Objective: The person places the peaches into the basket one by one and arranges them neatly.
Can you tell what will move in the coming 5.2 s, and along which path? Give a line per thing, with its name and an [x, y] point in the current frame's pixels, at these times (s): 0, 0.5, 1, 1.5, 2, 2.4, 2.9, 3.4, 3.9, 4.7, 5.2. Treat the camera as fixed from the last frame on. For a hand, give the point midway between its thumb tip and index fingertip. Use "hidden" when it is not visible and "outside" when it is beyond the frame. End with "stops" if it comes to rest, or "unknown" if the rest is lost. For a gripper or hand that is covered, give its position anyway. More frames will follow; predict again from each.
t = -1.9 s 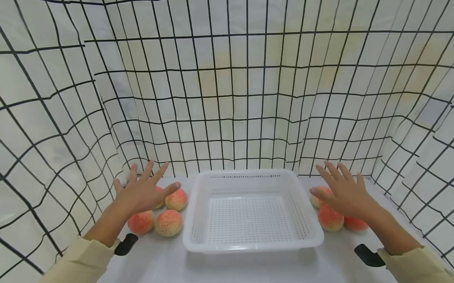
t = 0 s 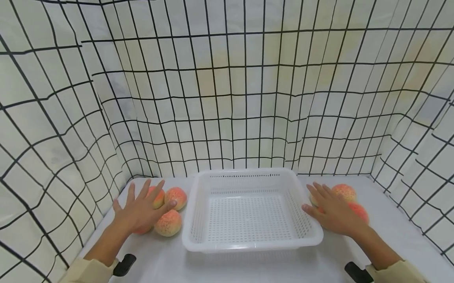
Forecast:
pink and yellow peach: [143, 226] [143, 226] [140, 221] [141, 221] [142, 213] [146, 206] [156, 200] [167, 195] [182, 190] [197, 184] [204, 182]
left hand: [161, 190] [150, 195] [136, 207] [136, 209] [136, 203] [140, 198] [151, 191] [163, 186] [177, 180] [194, 175] [200, 176]

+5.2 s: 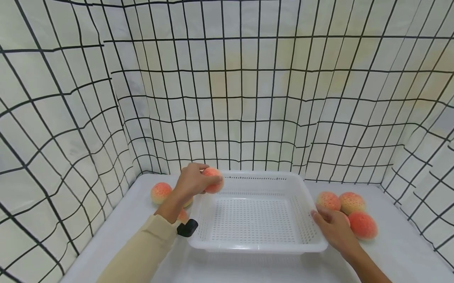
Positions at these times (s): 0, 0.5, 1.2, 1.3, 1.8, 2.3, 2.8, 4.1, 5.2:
pink and yellow peach: [211, 181] [217, 182] [225, 184] [225, 185] [224, 187] [225, 192] [224, 195] [220, 199] [220, 199]
left hand: [208, 175] [212, 180] [219, 182] [219, 183] [218, 184] [221, 187] [218, 192] [217, 182] [153, 181]

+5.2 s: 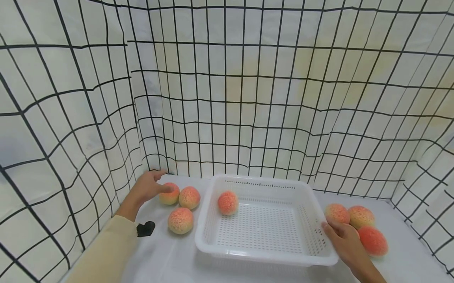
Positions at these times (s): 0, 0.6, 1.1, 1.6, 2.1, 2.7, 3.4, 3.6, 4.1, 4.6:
pink and yellow peach: [169, 193] [169, 193] [167, 193] [167, 189] [174, 186] [186, 183] [203, 181] [207, 181] [219, 181] [228, 183]
left hand: [162, 180] [164, 188] [162, 187] [163, 183] [169, 180] [181, 179] [198, 176] [203, 177] [215, 177] [224, 178]

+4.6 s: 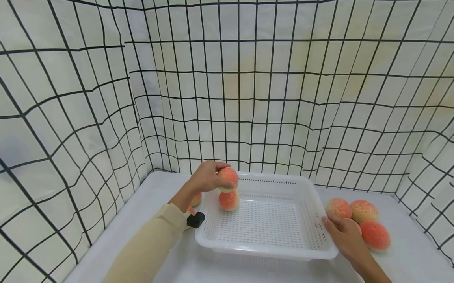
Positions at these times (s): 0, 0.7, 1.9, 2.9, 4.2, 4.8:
pink and yellow peach: [228, 179] [237, 182] [247, 190] [249, 197] [249, 203] [249, 203]
left hand: [224, 175] [232, 178] [243, 190] [244, 197] [243, 196] [205, 174]

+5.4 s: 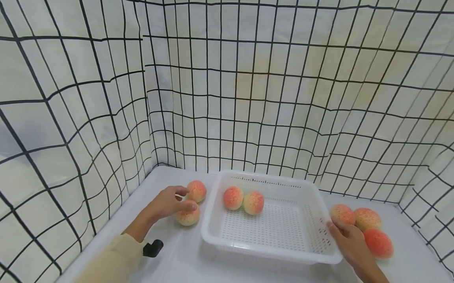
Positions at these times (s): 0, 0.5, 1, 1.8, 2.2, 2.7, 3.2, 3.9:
pink and yellow peach: [187, 213] [188, 212] [189, 207] [197, 194] [204, 189] [224, 187] [241, 188] [256, 190]
left hand: [185, 198] [186, 208] [187, 202] [195, 191] [202, 185] [222, 184] [239, 185] [254, 187]

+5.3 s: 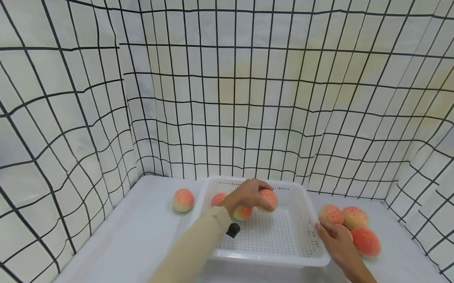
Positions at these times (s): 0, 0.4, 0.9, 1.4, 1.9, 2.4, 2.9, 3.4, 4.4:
pink and yellow peach: [267, 200] [266, 204] [263, 209] stops
left hand: [263, 200] [262, 205] [259, 208] [257, 206] [244, 191] [200, 178] [178, 192] [178, 194] [179, 190]

